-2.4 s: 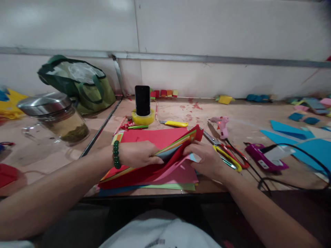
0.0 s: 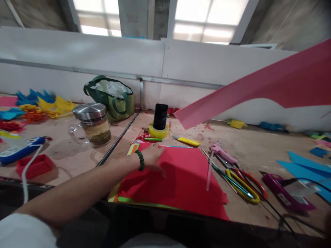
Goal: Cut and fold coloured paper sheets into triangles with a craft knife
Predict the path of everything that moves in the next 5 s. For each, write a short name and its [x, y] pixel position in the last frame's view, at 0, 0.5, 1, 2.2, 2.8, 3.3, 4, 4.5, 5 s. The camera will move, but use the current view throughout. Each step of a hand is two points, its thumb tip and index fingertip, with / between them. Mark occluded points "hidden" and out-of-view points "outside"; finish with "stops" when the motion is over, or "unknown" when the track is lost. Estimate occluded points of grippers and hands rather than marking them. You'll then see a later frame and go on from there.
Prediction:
pink paper sheet: hidden hidden hidden [189, 166] [226, 121] [162, 171] stops
red paper sheet with cut edge: [160, 174] [157, 168] [106, 100] [138, 138] [164, 173] hidden hidden hidden hidden
pink glue gun: [221, 153] [221, 153] [221, 153] [221, 153] [221, 153] [221, 153] [230, 139] [228, 138] [225, 138]
left hand: [165, 177]/[164, 151] [152, 154]/[152, 150] [86, 110]/[88, 108] [131, 126]/[135, 118] [156, 147]/[154, 144] [157, 138]/[161, 142] [149, 150]/[155, 138] stops

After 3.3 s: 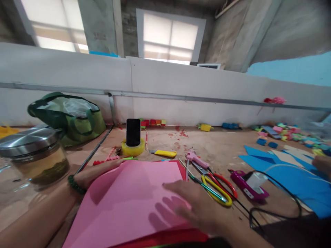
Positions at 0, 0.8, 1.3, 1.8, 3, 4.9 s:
pink paper sheet: [132, 202] [133, 205] [133, 205] [133, 205] [133, 205] [144, 185]
pink glue gun: [197, 161] [200, 144] [198, 144] stops
green craft knife: [209, 191] [209, 191] [209, 191] [209, 191] [201, 181] [187, 169]
yellow-handled scissors: [213, 188] [213, 188] [213, 188] [213, 188] [203, 181] [196, 175]
left hand: [124, 161]/[132, 163] [114, 179]/[127, 158] [116, 177]/[128, 160] [117, 177]/[127, 160] [120, 172]/[127, 161] [121, 164]/[125, 146]
right hand: [171, 203]/[164, 185] [201, 150]/[201, 148] unknown

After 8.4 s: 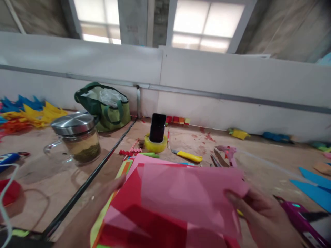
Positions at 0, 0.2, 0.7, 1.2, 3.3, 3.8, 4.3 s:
pink paper sheet: [190, 196] [196, 162] [190, 126] [185, 128] [172, 188] [171, 181] [173, 186]
right hand: [223, 191]/[219, 184] [226, 165]/[223, 157] [219, 120]/[217, 117] [219, 119]/[217, 119] [197, 176]/[202, 188] unknown

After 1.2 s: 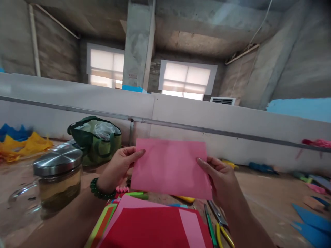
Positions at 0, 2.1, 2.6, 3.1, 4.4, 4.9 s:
pink paper sheet: [171, 167] [159, 247] [159, 234] [161, 242] [162, 235] [161, 233]
left hand: [148, 152]/[147, 153] [136, 212]/[123, 216] [137, 210]/[122, 216] [136, 209]/[120, 221] stops
right hand: [198, 160]/[198, 158] [187, 224]/[195, 243] unknown

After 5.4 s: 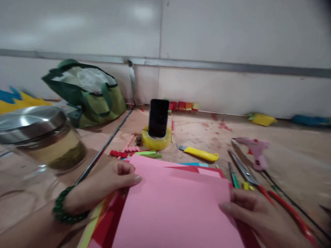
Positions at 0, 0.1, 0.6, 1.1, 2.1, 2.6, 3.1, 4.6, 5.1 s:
pink paper sheet: [178, 210] [178, 213] [173, 217] [169, 219] [178, 217] [180, 220] [170, 208] [174, 225] [171, 224]
left hand: [144, 178]/[127, 187] [144, 178]/[126, 187] [142, 178]/[126, 181] [143, 178]/[147, 168] outside/[169, 195] outside/[182, 221] [164, 246]/[180, 220] outside/[187, 230] outside
right hand: [219, 202]/[227, 215] [220, 204]/[227, 214] [207, 203]/[225, 218] [205, 204]/[223, 219] [201, 205]/[224, 218] [209, 198]/[209, 181] outside outside outside

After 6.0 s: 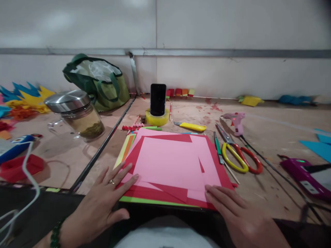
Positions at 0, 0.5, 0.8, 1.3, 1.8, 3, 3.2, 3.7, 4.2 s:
green craft knife: [218, 148] [218, 148] [218, 148] [218, 148] [237, 158] [227, 195] [227, 193] [227, 188] [225, 191]
left hand: [128, 219]/[137, 178] [155, 219]/[158, 178] [146, 208]/[149, 179] [178, 168]/[175, 150] [179, 164]/[178, 140] [182, 157]/[177, 140] [184, 181]/[193, 161] unknown
right hand: [238, 209]/[212, 199] [197, 193]/[182, 186] [230, 181]/[216, 179] [236, 155]/[225, 153] [263, 178]/[249, 166] [239, 201]/[231, 202] [238, 200]/[230, 197] [243, 195]/[232, 189] [236, 195]/[225, 190]

